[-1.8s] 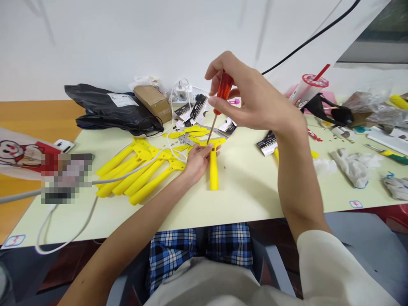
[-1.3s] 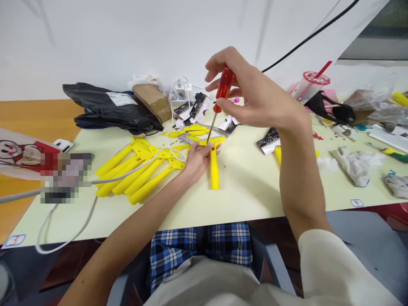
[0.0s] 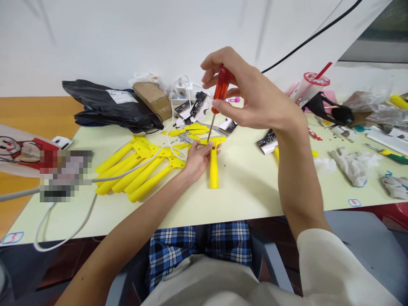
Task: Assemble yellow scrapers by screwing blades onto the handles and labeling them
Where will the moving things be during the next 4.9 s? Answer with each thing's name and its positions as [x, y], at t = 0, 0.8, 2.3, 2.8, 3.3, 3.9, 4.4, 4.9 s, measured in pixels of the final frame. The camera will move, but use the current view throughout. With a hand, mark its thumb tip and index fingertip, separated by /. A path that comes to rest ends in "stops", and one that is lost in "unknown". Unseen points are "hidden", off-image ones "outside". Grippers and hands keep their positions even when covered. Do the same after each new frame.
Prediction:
red-handled screwdriver: [218, 99] [218, 100] [214, 99] [218, 94] [250, 155] hidden hidden [265, 199]
yellow scraper: [214, 162] [214, 161] [209, 162] [209, 162] [210, 162] [187, 223] [187, 211] [178, 212]
left hand: [215, 142]/[204, 144] [216, 142]/[205, 143] [216, 143]/[205, 142] [217, 144]/[207, 142] [223, 144]/[210, 137] [207, 215]/[188, 183] [197, 190]/[185, 176] [195, 217]/[182, 204]
right hand: [213, 105]/[203, 81] [213, 110]/[196, 74] [199, 118]/[216, 98] [201, 126]/[217, 86] [214, 162]/[244, 139] unknown

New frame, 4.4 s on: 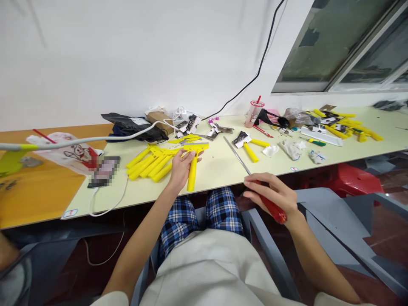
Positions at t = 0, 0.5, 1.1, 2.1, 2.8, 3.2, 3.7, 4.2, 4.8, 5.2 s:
red-handled screwdriver: [258, 187] [235, 163] [237, 150] stops
yellow scraper: [193, 167] [190, 160] [194, 143] [207, 144] [218, 135] [226, 129] [217, 132] [217, 132] [215, 130] [212, 132]
black and white label sleeve: hidden hidden hidden [225, 125] [213, 133] [205, 138] [204, 138] [203, 136] [198, 135] [199, 139]
left hand: [197, 151]/[190, 151] [198, 161]/[191, 157] [203, 143]/[201, 138] [200, 129]/[197, 130] unknown
right hand: [246, 193]/[243, 185] [231, 170]/[228, 163] [218, 164]/[218, 149] [199, 141]/[200, 144] unknown

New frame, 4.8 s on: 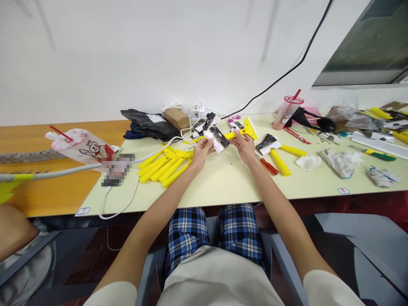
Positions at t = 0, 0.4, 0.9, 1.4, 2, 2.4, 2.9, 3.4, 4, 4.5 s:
yellow scraper: [237, 133] [233, 136] [231, 137] [234, 137] [231, 137] [232, 138] [233, 137] [229, 137] [233, 137] [224, 141]
black and white label sleeve: [217, 139] [216, 144] [218, 151] [224, 150] [224, 151] [223, 151] [219, 143] [218, 141] [224, 141] [226, 142]
left hand: [213, 138]/[213, 140] [215, 139]/[214, 140] [219, 143]/[225, 141] [224, 144]/[226, 148] [224, 146]/[225, 150] [224, 147]/[224, 150] [219, 141]/[219, 143] [220, 145]/[213, 141] [221, 146]/[214, 143] [222, 148]/[216, 143]
right hand: [235, 131]/[236, 134] [231, 134]/[230, 134] [229, 135]/[227, 139] [230, 135]/[240, 129] [237, 130]/[243, 131] [237, 130]/[244, 130] [239, 129]/[243, 133] [236, 131]/[238, 134] [242, 128]/[244, 132] [234, 131]/[236, 134]

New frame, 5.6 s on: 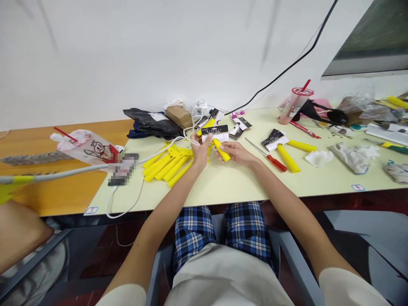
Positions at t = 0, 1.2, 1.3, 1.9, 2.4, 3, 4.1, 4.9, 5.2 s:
yellow scraper: [219, 146] [229, 135] [232, 135] [231, 143] [222, 139] [246, 143] [267, 156] stops
black and white label sleeve: [215, 133] [226, 125] [229, 124] [226, 131] [216, 129] [242, 124] [256, 143] stops
left hand: [211, 133]/[201, 131] [232, 153]/[232, 152] [233, 155]/[233, 152] [224, 139]/[216, 137] [217, 137]/[209, 138] [230, 151]/[232, 148] [234, 161]/[239, 163] [227, 157]/[230, 157] [224, 160]/[227, 162]
right hand: [219, 147]/[217, 150] [227, 141]/[231, 133] [230, 138]/[234, 133] [227, 135]/[229, 144] [221, 143]/[220, 139] [246, 126]/[243, 137] [252, 136]/[254, 136] [221, 143]/[214, 140] [221, 145]/[213, 143]

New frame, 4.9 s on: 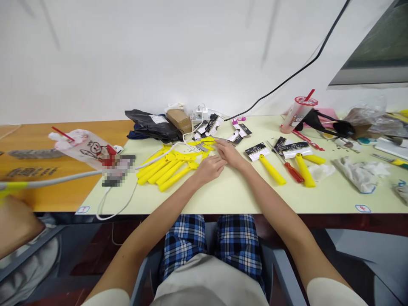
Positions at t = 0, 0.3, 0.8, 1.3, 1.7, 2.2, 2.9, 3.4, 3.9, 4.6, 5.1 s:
yellow scraper handle: [177, 177] [177, 177] [178, 172] [196, 167] [204, 161] [204, 165] [207, 164] [209, 167] [208, 167] [193, 156] [193, 155]
yellow clamp plate: hidden [209, 140] [211, 140] [211, 140] [213, 141] [221, 140] [209, 144] [209, 147] [208, 146] [190, 138] [192, 138]
left hand: [223, 164]/[226, 165] [219, 167]/[223, 169] [187, 172]/[186, 167] [204, 150]/[201, 150] [206, 144]/[207, 146] [208, 150]/[207, 149] [210, 152]/[210, 146] [213, 151]/[213, 148] [213, 150]/[211, 148] [187, 134]/[190, 133] [188, 134]/[193, 133]
right hand: [218, 149]/[212, 146] [218, 151]/[210, 149] [218, 149]/[214, 151] [219, 148]/[215, 149] [221, 142]/[220, 143] [220, 139]/[224, 141] [212, 144]/[214, 144] [213, 146]/[214, 148] [209, 148]/[212, 149] [218, 146]/[216, 143] [204, 150]/[203, 151]

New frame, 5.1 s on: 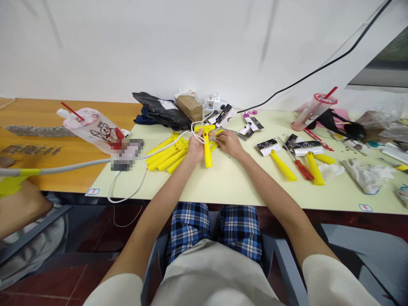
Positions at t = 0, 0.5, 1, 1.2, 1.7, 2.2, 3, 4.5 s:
yellow scraper handle: [207, 145] [208, 149] [211, 150] [211, 151] [210, 151] stops
yellow clamp plate: [205, 128] [208, 132] [213, 134] [214, 134] [214, 135] stops
left hand: [203, 124]/[207, 124] [207, 125]/[209, 125] [212, 128]/[212, 128] [214, 130]/[212, 130] [214, 130]/[211, 129] [214, 130]/[212, 128] [215, 130]/[212, 129] [221, 136]/[217, 128]
right hand: [215, 141]/[214, 142] [223, 141]/[221, 140] [232, 128]/[230, 131] [232, 125]/[232, 131] [228, 129]/[227, 132] [227, 128]/[228, 133] [224, 131]/[225, 134] [226, 130]/[222, 133]

